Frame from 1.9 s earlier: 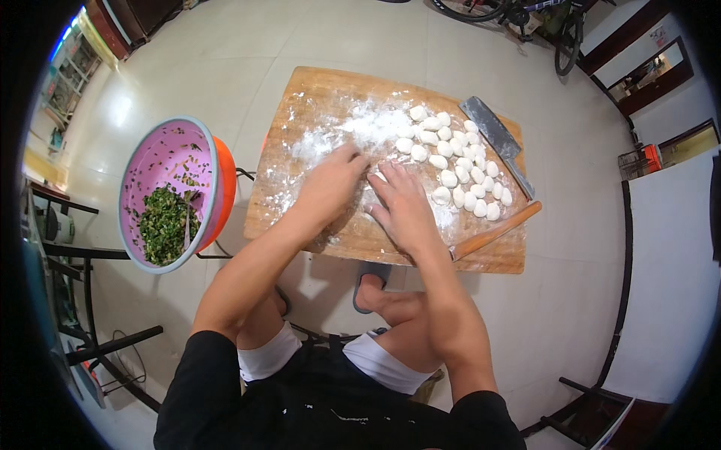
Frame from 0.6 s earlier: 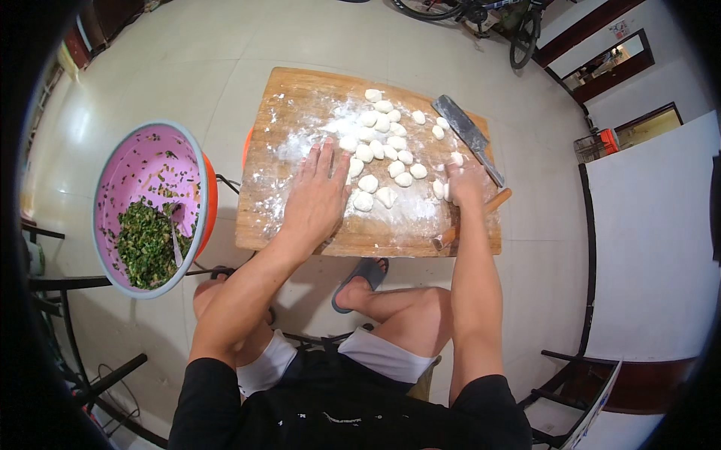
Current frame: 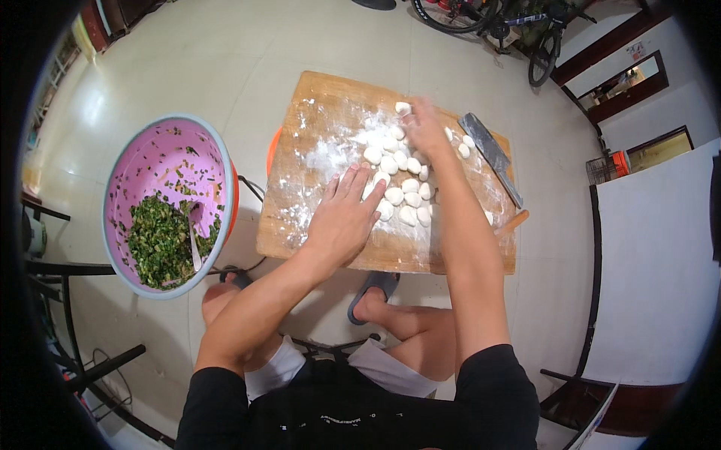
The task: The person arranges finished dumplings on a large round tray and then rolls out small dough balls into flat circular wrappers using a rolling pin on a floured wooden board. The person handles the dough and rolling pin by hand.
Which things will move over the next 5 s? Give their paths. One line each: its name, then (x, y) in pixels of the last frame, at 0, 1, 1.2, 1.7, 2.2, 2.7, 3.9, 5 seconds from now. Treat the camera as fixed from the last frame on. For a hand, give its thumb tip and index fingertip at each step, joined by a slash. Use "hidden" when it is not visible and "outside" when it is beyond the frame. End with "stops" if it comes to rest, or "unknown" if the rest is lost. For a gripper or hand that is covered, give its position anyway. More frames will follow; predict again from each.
white dough piece: hidden hidden hidden hidden (428, 208) (421, 219) (401, 231) (396, 226)
left hand: (376, 214)/(373, 177) (387, 216)/(381, 174) (367, 197)/(352, 157) (348, 224)/(355, 188) (353, 222)/(356, 185) (342, 216)/(350, 193) (358, 230)/(365, 210) (357, 232)/(362, 213)
right hand: (397, 118)/(409, 101) (446, 183)/(470, 173) (393, 184)/(422, 160) (379, 207)/(384, 177) (436, 213)/(436, 197) (420, 223)/(424, 208) (408, 235)/(406, 221) (392, 234)/(398, 220)

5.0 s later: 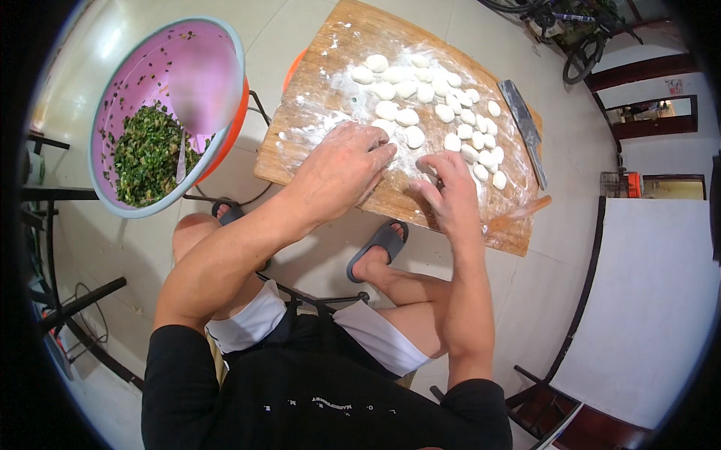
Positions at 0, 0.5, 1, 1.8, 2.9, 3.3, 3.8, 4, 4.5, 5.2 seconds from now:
wooden rolling pin: (516, 215) (516, 215) (516, 215) (512, 218) (425, 209) (429, 191) (430, 210) (432, 217) (401, 203) (388, 175)
white dough piece: (427, 173) (429, 189) (429, 189) (429, 189) (429, 189) (422, 198) (423, 190) (418, 189) (362, 170) (363, 161)
left hand: (381, 171)/(391, 150) (377, 164)/(388, 142) (370, 156)/(382, 123) (416, 209)/(427, 161) (399, 209)/(409, 159) (413, 180)/(417, 130) (421, 191)/(428, 170) (412, 175)/(411, 168) (330, 139)/(319, 145) (354, 132)/(347, 85)
right hand: (418, 184)/(428, 169) (451, 160)/(454, 146) (396, 148)/(432, 111) (512, 207)/(533, 208) (437, 224)/(439, 187) (427, 192)/(457, 145) (427, 221)/(439, 200) (432, 229)/(442, 210) (411, 218)/(421, 198) (375, 185)/(408, 129)

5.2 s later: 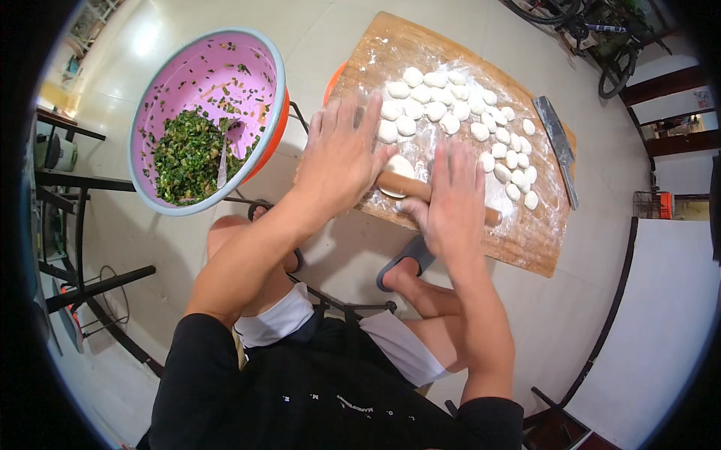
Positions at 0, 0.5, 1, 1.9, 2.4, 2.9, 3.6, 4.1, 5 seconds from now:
wooden rolling pin: (419, 190) (432, 217) (424, 178) (439, 219) (454, 226) (424, 212) (432, 209) (432, 210) (466, 200)
white dough piece: (395, 175) (404, 191) (404, 185) (405, 188) (410, 192) (404, 186) (411, 180) (424, 139) (405, 99)
left hand: (387, 147)/(381, 101) (392, 171)/(376, 161) (397, 99)/(382, 71) (396, 180)/(386, 169) (411, 179)/(407, 165) (370, 123)/(359, 124) (403, 169)/(395, 156) (428, 137)/(422, 122) (390, 90)/(389, 90)
right hand: (407, 199)/(441, 145) (440, 231)/(443, 207) (432, 165)/(455, 126) (456, 228)/(454, 207) (467, 234)/(464, 215) (442, 225)/(439, 198) (435, 221)/(441, 197) (444, 224)/(449, 202) (469, 213)/(477, 194)

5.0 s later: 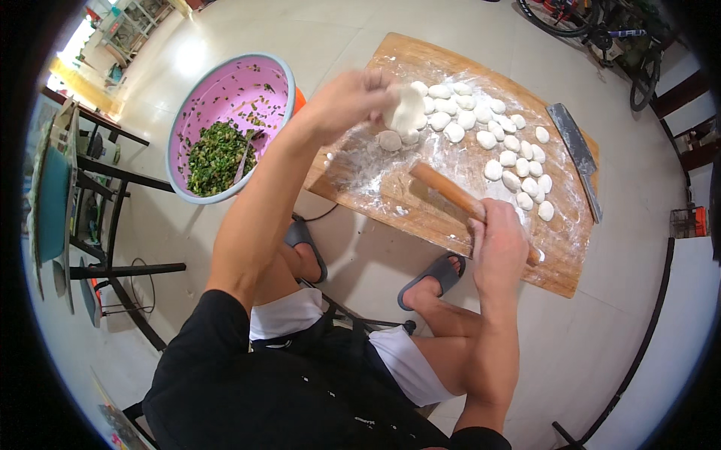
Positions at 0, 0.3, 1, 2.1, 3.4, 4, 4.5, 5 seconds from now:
wooden rolling pin: (473, 209) (487, 205) (508, 199) (501, 199) (519, 195) (509, 191) (510, 187) (521, 178)
white dough piece: (406, 109) (362, 167) hidden hidden (406, 63) stops
white dough piece: hidden hidden (455, 171) (455, 171) hidden (415, 192) stops
left hand: (395, 102)/(396, 104) (361, 149)/(353, 130) (408, 178)/(397, 141) (432, 68)/(426, 50) (447, 192)/(458, 181) (414, 207)/(415, 185) (422, 210)/(423, 184) (450, 179)/(448, 138)
right hand: (477, 223)/(485, 203) (488, 220)/(497, 199) (509, 214)/(522, 199) (499, 209)/(510, 193) (514, 205)/(528, 191) (504, 199)/(518, 186) (508, 197)/(520, 181) (519, 194)/(532, 179)

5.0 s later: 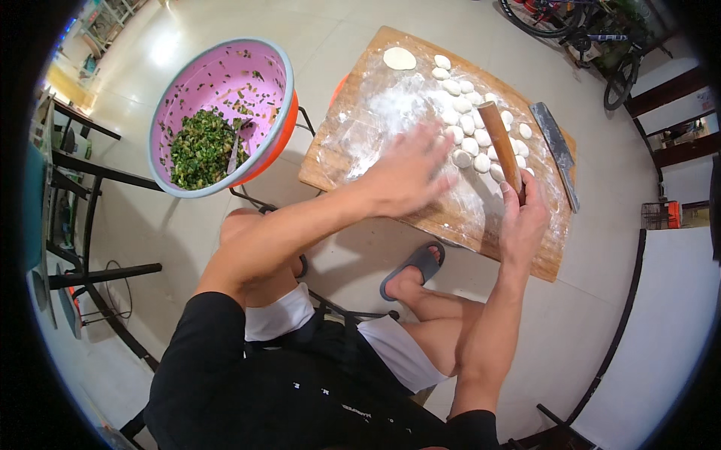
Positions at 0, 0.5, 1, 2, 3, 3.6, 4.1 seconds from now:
wooden rolling pin: (509, 171) (421, 200) (428, 204) (433, 173) (423, 198) (416, 162) (430, 188)
white dough piece: (407, 181) (406, 180) (413, 179) (411, 167) (396, 170) (398, 164) (414, 171)
left hand: (444, 171)/(441, 131) (400, 177)/(400, 139) (408, 174)/(411, 157) (417, 111)/(403, 91) (377, 143)/(369, 130) (393, 115)/(384, 103) (403, 173)/(402, 164)
right hand: (507, 187)/(519, 172) (420, 212)/(434, 174) (412, 211)/(440, 166) (429, 155)/(455, 123) (423, 214)/(429, 188) (417, 149)/(443, 113) (419, 201)/(433, 168)

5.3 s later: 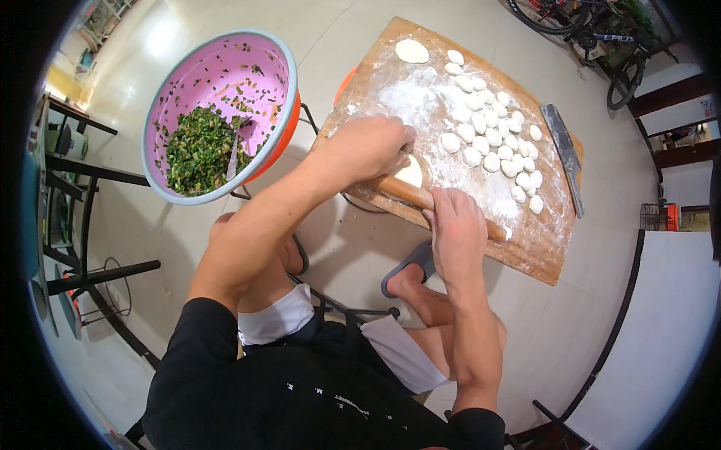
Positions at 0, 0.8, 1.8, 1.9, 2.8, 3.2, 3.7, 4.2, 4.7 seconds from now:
wooden rolling pin: (430, 201) (427, 185) (429, 212) (430, 213) (435, 218) (432, 219) (494, 185) (483, 171) (428, 194)
white dough piece: (408, 172) (405, 168) (413, 63) (426, 61) (409, 68) stops
left hand: (405, 160)/(402, 147) (401, 139)/(386, 131) (417, 51)/(413, 42) (432, 71)/(426, 54) (366, 122)/(352, 93) (360, 122)/(349, 93) (422, 187)/(426, 176) (392, 184)/(394, 165) (396, 144)/(397, 125)
right hand: (430, 215)/(435, 191) (428, 179)/(446, 142) (420, 222)/(428, 201) (419, 223)/(428, 201) (431, 229)/(440, 206) (430, 229)/(439, 207) (494, 200)/(504, 183) (485, 189)/(495, 171) (436, 215)/(446, 190)

